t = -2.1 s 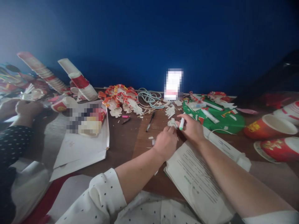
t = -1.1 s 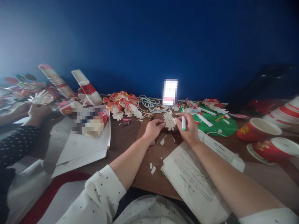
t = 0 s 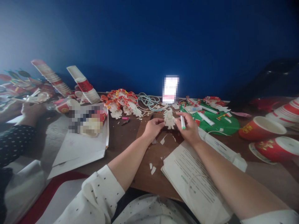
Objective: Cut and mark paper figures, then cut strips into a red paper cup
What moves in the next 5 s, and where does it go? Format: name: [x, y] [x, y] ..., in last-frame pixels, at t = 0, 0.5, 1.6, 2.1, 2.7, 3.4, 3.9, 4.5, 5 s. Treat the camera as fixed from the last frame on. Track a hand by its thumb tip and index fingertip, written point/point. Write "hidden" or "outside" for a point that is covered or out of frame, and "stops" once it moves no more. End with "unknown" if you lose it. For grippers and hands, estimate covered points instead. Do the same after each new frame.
white paper figure cutout: [170, 119] [169, 119] [167, 120] [169, 126] stops
white marker with green end: [183, 123] [184, 122] hidden [196, 116] [198, 116] [186, 120] [184, 122] [183, 119] [182, 117]
small gray eraser: [155, 141] [155, 141] [155, 141] [155, 141] [158, 136] hidden hidden hidden hidden
left hand: [165, 123]/[165, 122] [165, 122]/[165, 122] [161, 124]/[163, 122] [147, 113]/[148, 112] [162, 138]/[159, 134] [164, 124]/[163, 119] [166, 125]/[166, 119] stops

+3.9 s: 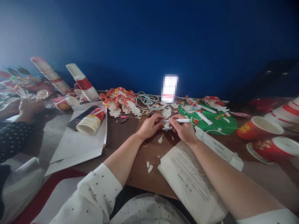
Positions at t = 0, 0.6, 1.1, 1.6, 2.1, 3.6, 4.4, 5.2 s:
white marker with green end: [181, 121] [180, 118] [180, 116] [179, 117] [182, 116] [189, 115] [180, 118] [181, 119]
pink marker cap: [124, 117] [124, 117] [124, 117] [124, 117] [124, 117] hidden [160, 121] [161, 122]
left hand: [164, 123]/[164, 118] [164, 122]/[163, 119] [164, 124]/[163, 120] [164, 124]/[162, 120] [159, 122]/[158, 120] [129, 117]/[127, 116] [160, 121]/[162, 120] [162, 123]/[163, 122]
right hand: [170, 118]/[170, 121] [169, 117]/[167, 119] [169, 117]/[168, 120] [169, 116]/[167, 119] [177, 112]/[174, 115] [182, 111]/[179, 117] [171, 117]/[169, 119] [169, 117]/[169, 123]

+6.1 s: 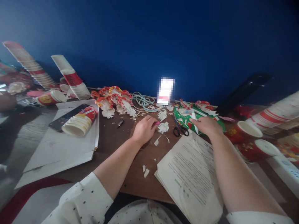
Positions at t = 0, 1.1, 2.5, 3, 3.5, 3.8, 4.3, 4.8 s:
pink marker cap: [156, 124] [154, 118] [152, 120] [153, 121] [153, 121] [152, 121] [152, 121] [156, 122]
white marker with pink end: hidden [165, 121] [173, 129] [163, 136] [167, 133] [166, 135] [172, 128] [176, 122]
left hand: [158, 124]/[157, 124] [153, 120]/[154, 118] [153, 121]/[152, 120] [154, 121]/[153, 121] [154, 121]/[153, 121] [154, 121]/[153, 121] [154, 121]/[153, 120] [155, 123]/[156, 121]
right hand: [191, 118]/[197, 124] [168, 125]/[165, 118] [174, 124]/[174, 127] [163, 132]/[164, 133] [166, 131]/[166, 132] [167, 131]/[167, 132] [168, 129]/[166, 129] [177, 119]/[171, 120]

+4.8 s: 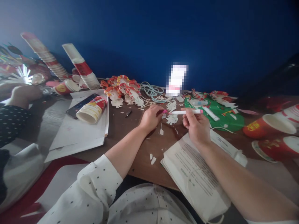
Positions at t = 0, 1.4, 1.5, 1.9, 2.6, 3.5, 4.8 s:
white marker with pink end: [187, 112] [182, 114] [182, 115] [184, 115] [212, 111] [204, 109] hidden
left hand: [163, 113]/[165, 111] [166, 115]/[167, 116] [167, 116]/[167, 116] [168, 116]/[169, 116] [159, 111]/[163, 104] [157, 113]/[161, 111] [144, 108]/[148, 103]
right hand: [189, 108]/[181, 110] [181, 112]/[177, 114] [181, 112]/[177, 114] [183, 112]/[179, 114] [225, 104]/[226, 106] [204, 114]/[204, 113] [207, 109]/[203, 112]

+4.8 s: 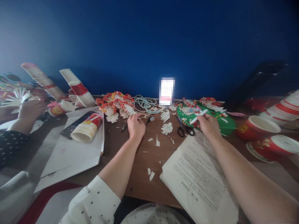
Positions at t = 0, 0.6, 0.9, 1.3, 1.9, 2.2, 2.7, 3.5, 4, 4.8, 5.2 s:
thin blue pencil: hidden hidden hidden [197, 118] [182, 119] [181, 119] [179, 120] [197, 114] [226, 109] [189, 121] [188, 121]
left hand: [139, 121]/[142, 115] [144, 122]/[148, 119] [144, 122]/[148, 120] [145, 122]/[149, 120] [160, 112]/[162, 111] [150, 107]/[151, 105] [160, 113]/[162, 112] [158, 111]/[161, 110] [150, 109]/[152, 106] [149, 108]/[151, 106] [159, 112]/[161, 109]
right hand: [198, 116]/[195, 119] [193, 121]/[196, 114] [192, 122]/[196, 114] [192, 118]/[196, 111] [184, 121]/[181, 117] [184, 120]/[181, 116] [183, 122]/[180, 118] [194, 115]/[194, 109] [228, 108]/[231, 104] [189, 120]/[184, 119] [186, 121]/[183, 119]

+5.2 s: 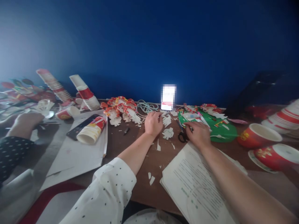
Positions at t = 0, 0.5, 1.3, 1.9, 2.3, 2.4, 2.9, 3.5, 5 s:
thin blue pencil: [189, 127] [189, 128] [189, 127] [190, 128] [189, 128] [189, 128] [189, 128] [188, 129] [182, 125]
left hand: [160, 116]/[163, 114] [163, 128]/[166, 127] [142, 120]/[141, 120] [146, 121]/[144, 117] [152, 123]/[153, 120] [152, 124]/[154, 120] [153, 124]/[156, 121] [145, 106]/[148, 103] unknown
right hand: [187, 126]/[184, 124] [188, 126]/[184, 125] [190, 126]/[186, 125] [190, 126]/[185, 125] [190, 127]/[185, 125] [190, 127]/[185, 125] [189, 126]/[185, 125] [188, 126]/[184, 125] [181, 130]/[177, 128]

